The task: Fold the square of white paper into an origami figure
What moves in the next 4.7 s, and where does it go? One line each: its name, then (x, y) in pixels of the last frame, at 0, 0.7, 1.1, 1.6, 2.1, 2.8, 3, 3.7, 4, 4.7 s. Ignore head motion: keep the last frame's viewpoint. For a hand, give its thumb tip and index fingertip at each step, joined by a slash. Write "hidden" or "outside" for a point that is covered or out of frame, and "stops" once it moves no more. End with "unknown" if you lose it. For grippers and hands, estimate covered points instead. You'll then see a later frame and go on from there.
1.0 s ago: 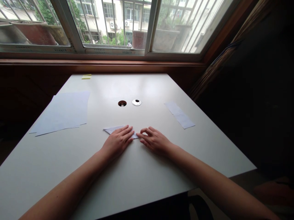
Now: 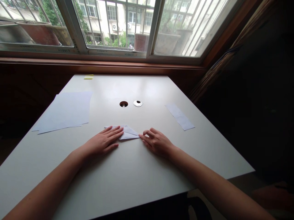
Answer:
left hand: (117, 146)/(125, 133) (114, 147)/(123, 140) (112, 147)/(122, 142) (111, 148)/(121, 142) (126, 148)/(130, 132) (122, 142)/(123, 128) (121, 138)/(123, 127) stops
right hand: (144, 142)/(139, 135) (131, 149)/(123, 139) (133, 150)/(126, 140) (141, 150)/(133, 141) (142, 151)/(134, 142) (128, 136)/(126, 128) (127, 135)/(125, 128) (133, 136)/(131, 134) (138, 140)/(135, 136) (148, 143)/(141, 136)

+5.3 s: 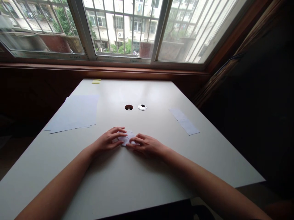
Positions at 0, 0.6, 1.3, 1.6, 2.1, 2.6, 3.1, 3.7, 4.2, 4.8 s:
folded white origami paper: (129, 138) (128, 139) (130, 139) (131, 139) (129, 138) (129, 138) (132, 142) (136, 141) (131, 137) (133, 132)
left hand: (122, 141)/(128, 136) (124, 143)/(130, 136) (124, 144)/(131, 135) (124, 143)/(131, 135) (122, 139)/(124, 127) (114, 134)/(116, 124) (117, 138)/(121, 134) (118, 137)/(123, 136) (117, 134)/(123, 130) (122, 139)/(124, 138)
right hand: (135, 150)/(127, 146) (136, 150)/(129, 148) (148, 154)/(141, 151) (150, 154)/(142, 151) (151, 158)/(141, 151) (151, 157)/(141, 151) (157, 155)/(150, 153) (149, 147)/(144, 139) (143, 138)/(140, 137) (140, 128)/(140, 123)

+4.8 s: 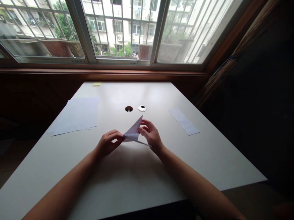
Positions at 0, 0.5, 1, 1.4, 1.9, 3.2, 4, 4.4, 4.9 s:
folded white origami paper: (133, 133) (130, 132) (135, 130) (135, 129) (136, 131) (135, 130) (133, 136) (131, 136) (133, 140)
left hand: (123, 140)/(124, 139) (123, 138)/(124, 137) (123, 139)/(125, 133) (124, 138)/(124, 138) (125, 140)/(126, 139) (121, 135)/(122, 130) (124, 138)/(125, 130) (123, 137)/(125, 129) (131, 155)/(135, 139)
right hand: (139, 128)/(140, 123) (135, 136)/(134, 133) (140, 132)/(138, 130) (144, 129)/(143, 122) (142, 129)/(144, 119) (150, 122)/(149, 124) (147, 125)/(146, 128) (145, 130)/(145, 131) (138, 140)/(133, 134)

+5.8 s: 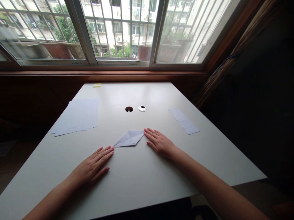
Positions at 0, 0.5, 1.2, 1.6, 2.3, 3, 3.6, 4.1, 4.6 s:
folded white origami paper: (131, 139) (132, 140) (137, 137) (139, 139) (138, 138) (139, 136) (139, 139) (139, 141) (136, 136)
left hand: (107, 169)/(114, 152) (116, 152)/(120, 143) (124, 141)/(128, 140) (124, 140)/(128, 139) (124, 140)/(127, 138) (123, 140)/(128, 138) (125, 142)/(130, 140) (126, 143)/(131, 141) (123, 139)/(126, 137)
right hand: (148, 142)/(143, 133) (149, 143)/(144, 133) (151, 141)/(147, 132) (154, 138)/(151, 135) (155, 137)/(152, 132) (154, 138)/(151, 132) (151, 141)/(148, 132) (149, 147)/(145, 134) (149, 148)/(147, 132)

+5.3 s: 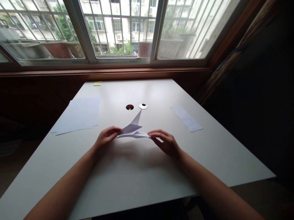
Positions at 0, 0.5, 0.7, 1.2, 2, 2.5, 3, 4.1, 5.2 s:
folded white origami paper: (133, 130) (139, 134) (140, 136) (142, 136) (140, 139) (139, 137) (140, 135) stops
left hand: (120, 133)/(122, 131) (124, 139)/(128, 138) (126, 143)/(130, 142) (128, 147)/(134, 146) (133, 149)/(134, 147) (132, 148)/(131, 149) (128, 144)/(127, 146) (131, 154)/(135, 155) (131, 142)/(131, 144)
right hand: (153, 139)/(150, 137) (155, 135)/(150, 135) (155, 136)/(149, 133) (159, 133)/(153, 132) (146, 147)/(143, 143) (144, 146)/(139, 146) (144, 141)/(141, 141) (142, 146)/(141, 146) (141, 141)/(142, 142)

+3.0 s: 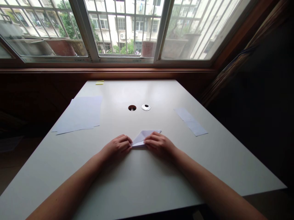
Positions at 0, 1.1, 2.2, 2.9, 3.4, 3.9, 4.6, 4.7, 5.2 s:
left hand: (130, 147)/(130, 150) (134, 159)/(138, 160) (133, 146)/(133, 147) (133, 150)/(136, 150) (136, 157)/(141, 155) (133, 157)/(142, 155) (134, 155)/(144, 154) (134, 155)/(144, 153) (136, 153)/(141, 151)

